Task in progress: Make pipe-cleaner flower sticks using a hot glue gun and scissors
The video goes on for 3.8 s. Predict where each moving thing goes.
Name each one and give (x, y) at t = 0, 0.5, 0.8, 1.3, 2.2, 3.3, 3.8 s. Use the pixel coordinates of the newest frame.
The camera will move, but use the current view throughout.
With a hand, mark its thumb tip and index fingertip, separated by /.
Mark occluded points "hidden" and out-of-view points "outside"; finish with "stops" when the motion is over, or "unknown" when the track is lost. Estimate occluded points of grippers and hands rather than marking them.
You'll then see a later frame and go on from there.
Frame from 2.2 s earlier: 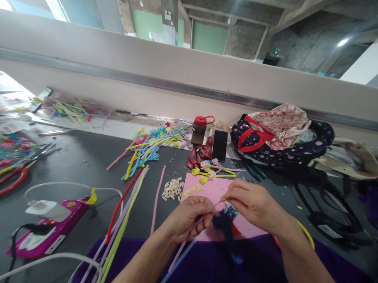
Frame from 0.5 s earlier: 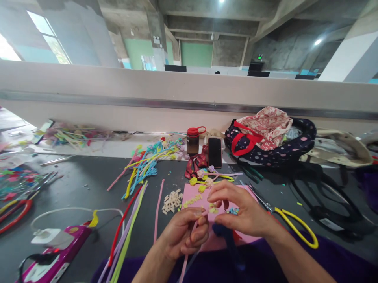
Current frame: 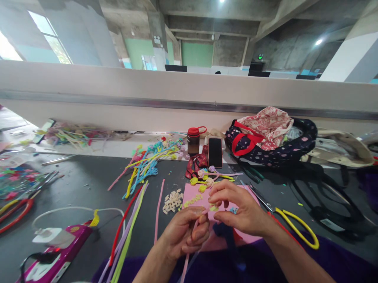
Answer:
pink pipe-cleaner stem with pale yellow flower bud: (195, 228) (190, 221) (192, 223) (196, 225) (197, 242) (198, 246) (199, 246)
left hand: (203, 211)/(201, 224) (193, 202)/(194, 210) (192, 202)/(194, 206) (194, 200)/(196, 197) (206, 225)/(206, 227) (210, 227)/(211, 228) (210, 227)/(210, 229)
right hand: (218, 215)/(210, 204) (215, 204)/(213, 199) (197, 229)/(194, 233) (200, 227)/(202, 238) (220, 239)/(207, 205) (213, 234)/(205, 215) (212, 229)/(206, 218)

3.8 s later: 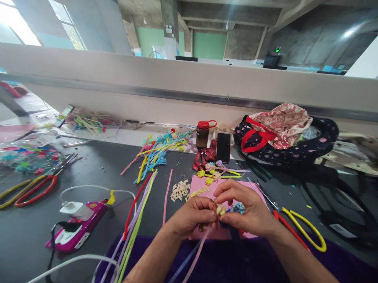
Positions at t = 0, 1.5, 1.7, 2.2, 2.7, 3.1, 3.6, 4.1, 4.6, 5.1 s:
pink pipe-cleaner stem with pale yellow flower bud: (207, 231) (208, 229) (209, 228) (208, 226) (205, 225) (205, 228) (207, 217) (212, 219) (215, 219) (215, 218)
left hand: (218, 216)/(217, 218) (217, 215)/(214, 219) (217, 215)/(216, 218) (215, 214)/(215, 216) (212, 211)/(209, 210) (203, 219)/(202, 218) (207, 215)/(203, 211) (220, 221)/(212, 215) stops
right hand: (221, 218)/(216, 206) (224, 223)/(218, 203) (225, 222)/(218, 205) (223, 221)/(217, 205) (234, 205)/(227, 183) (225, 210)/(219, 205) (206, 220)/(207, 228) (220, 223)/(216, 197) (222, 225)/(215, 204) (221, 221)/(216, 207)

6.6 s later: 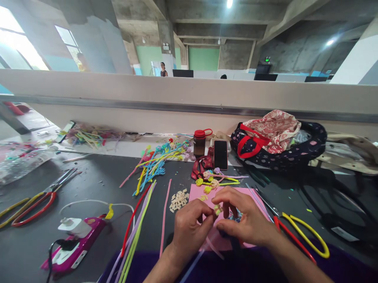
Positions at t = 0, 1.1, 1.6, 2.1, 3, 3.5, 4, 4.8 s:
pink pipe-cleaner stem with pale yellow flower bud: (213, 224) (210, 224) (212, 223) (211, 223) (212, 223) (211, 223) (196, 227) (206, 235)
left hand: (212, 214)/(212, 221) (215, 219)/(213, 223) (218, 218)/(215, 220) (218, 216)/(216, 219) (218, 217)/(217, 219) (218, 216)/(217, 219) (200, 211)/(202, 221) (213, 224)/(213, 234)
right hand: (218, 226)/(213, 206) (221, 212)/(214, 200) (222, 210)/(216, 201) (220, 205)/(214, 197) (220, 206)/(214, 200) (219, 205)/(214, 197) (227, 193)/(223, 195) (223, 230)/(213, 214)

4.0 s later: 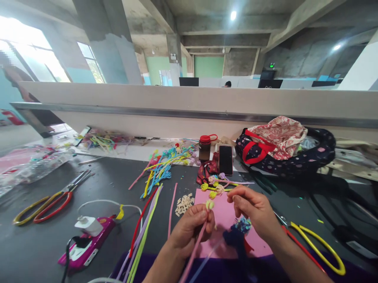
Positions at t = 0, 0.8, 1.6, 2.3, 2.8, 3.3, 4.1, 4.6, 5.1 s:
pink pipe-cleaner stem with pale yellow flower bud: (203, 230) (212, 238) (212, 234) (215, 233) (215, 231) (215, 231) (214, 230) (214, 231) (216, 233)
scissors with one red and one yellow handle: (289, 228) (289, 228) (289, 228) (289, 228) (289, 228) (289, 228) (289, 228) (261, 207) (321, 227)
left hand: (207, 213)/(208, 224) (219, 228)/(220, 238) (218, 218)/(217, 223) (220, 218)/(220, 223) (220, 216)/(219, 220) (221, 217)/(221, 221) (218, 212)/(219, 220) (221, 219)/(220, 226) (223, 221)/(222, 227)
right hand: (233, 198)/(228, 199) (229, 233)/(220, 217) (231, 223)/(222, 201) (233, 213)/(233, 210) (228, 213)/(230, 212) (227, 213)/(229, 214) (229, 212)/(226, 208) (230, 228)/(218, 210) (226, 223)/(220, 217)

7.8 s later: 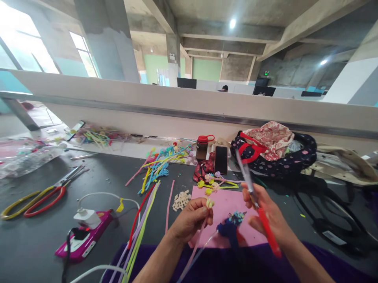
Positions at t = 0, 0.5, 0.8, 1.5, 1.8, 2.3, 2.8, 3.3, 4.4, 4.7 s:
scissors with one red and one yellow handle: (278, 220) (241, 219) stops
left hand: (208, 210)/(208, 214) (212, 214)/(210, 219) (210, 210)/(209, 216) (210, 218)/(205, 215) (210, 216)/(205, 215) (211, 211)/(204, 214) (210, 209)/(204, 214) stops

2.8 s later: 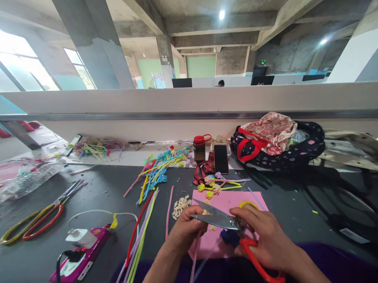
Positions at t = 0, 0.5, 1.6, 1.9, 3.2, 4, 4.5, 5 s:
scissors with one red and one yellow handle: (241, 228) (241, 228) (241, 229) (241, 229) (242, 229) (243, 228) (249, 224) (247, 226)
left hand: (207, 220)/(202, 225) (206, 219)/(202, 224) (205, 219)/(202, 224) (205, 219)/(202, 223) (201, 217)/(202, 220) (202, 217)/(202, 220) (203, 216)/(202, 222) (196, 220)/(196, 220)
right hand: (241, 249)/(230, 215) (242, 249)/(230, 215) (243, 250)/(230, 216) (242, 251)/(230, 216) (238, 249)/(231, 216) (243, 248)/(231, 213) (246, 240)/(233, 211) (250, 245)/(232, 212)

